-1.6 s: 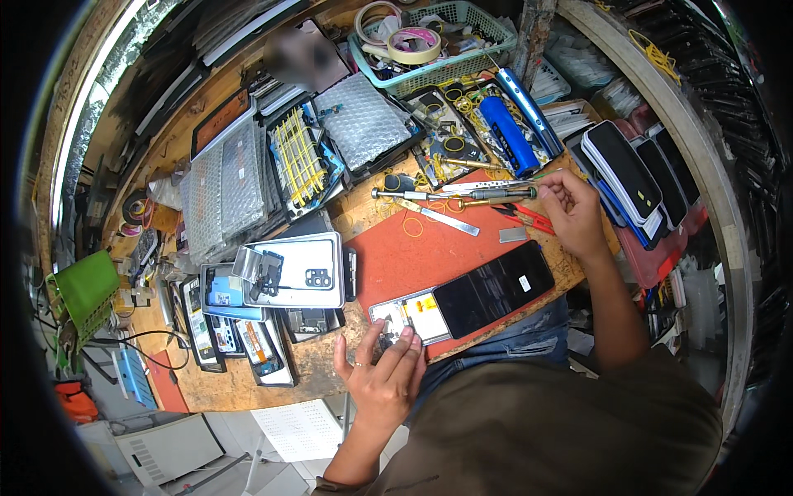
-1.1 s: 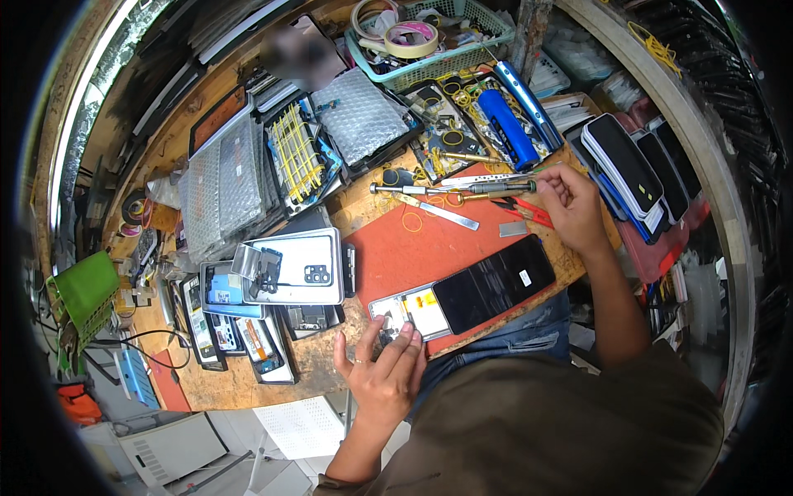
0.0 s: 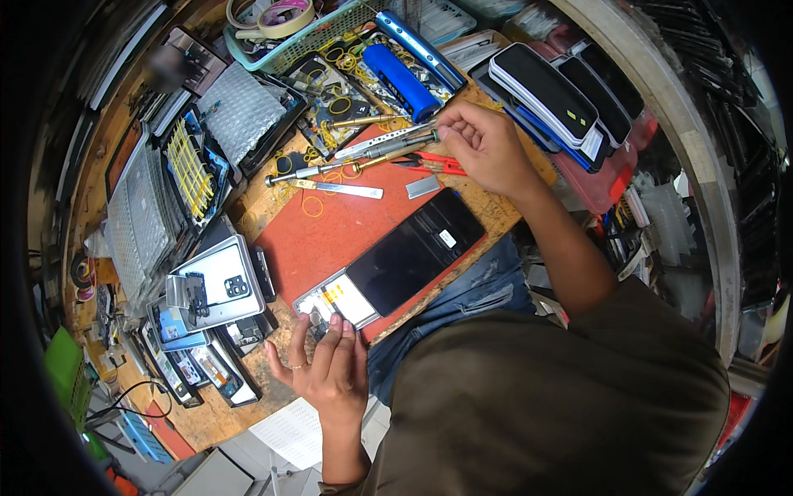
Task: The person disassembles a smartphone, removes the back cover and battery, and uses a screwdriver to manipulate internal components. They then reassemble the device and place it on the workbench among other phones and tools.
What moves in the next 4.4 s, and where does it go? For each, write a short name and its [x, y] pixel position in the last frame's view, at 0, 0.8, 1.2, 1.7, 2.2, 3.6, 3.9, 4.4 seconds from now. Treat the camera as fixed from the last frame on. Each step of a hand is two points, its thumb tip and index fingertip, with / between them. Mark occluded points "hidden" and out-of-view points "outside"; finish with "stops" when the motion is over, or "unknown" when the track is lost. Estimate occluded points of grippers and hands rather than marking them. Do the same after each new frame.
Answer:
opened Samsung smartphone with black screen: [392, 265] [392, 265] [392, 265] [392, 265] [396, 262] [397, 264] [360, 256] [350, 274]
left hand: [352, 336]/[348, 330] [356, 336]/[351, 328] [352, 337]/[346, 330] [352, 336]/[342, 326] [383, 322]/[339, 278] [394, 304]/[365, 230] [364, 293]/[323, 217] [210, 398]/[150, 376]

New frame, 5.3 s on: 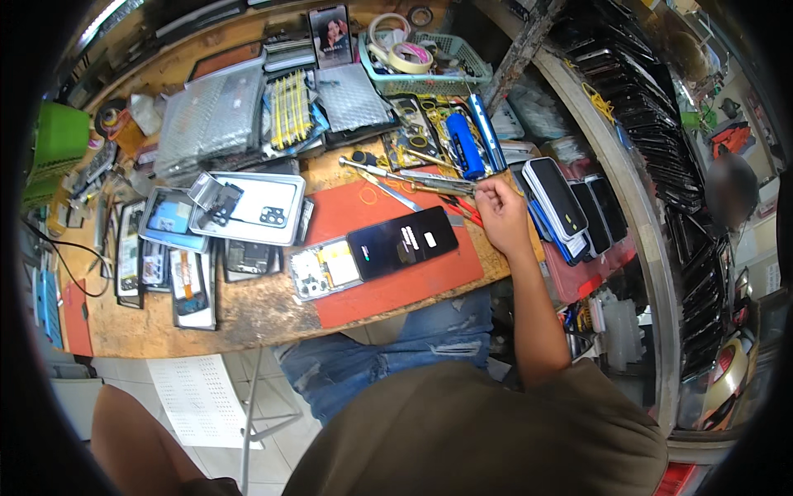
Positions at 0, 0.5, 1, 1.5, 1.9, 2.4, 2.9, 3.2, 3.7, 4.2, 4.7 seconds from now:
left hand: [369, 413]/[386, 398] [65, 189]/[81, 171] [422, 217]/[406, 222] [406, 210]/[394, 211] [368, 197]/[366, 196] [387, 207]/[382, 205] [382, 192]/[373, 150] [382, 176]/[376, 169] [369, 163]/[371, 161] [387, 166]/[381, 171] [49, 244]/[61, 233]
right hand: [476, 193]/[476, 192] [466, 192]/[470, 185] [480, 185]/[483, 183] [426, 119]/[427, 113] [419, 134]/[424, 133] [401, 116]/[419, 120] [389, 155]/[395, 154] [384, 159]/[400, 164] [394, 154]/[401, 160] [405, 151]/[410, 157] [435, 83]/[435, 94]

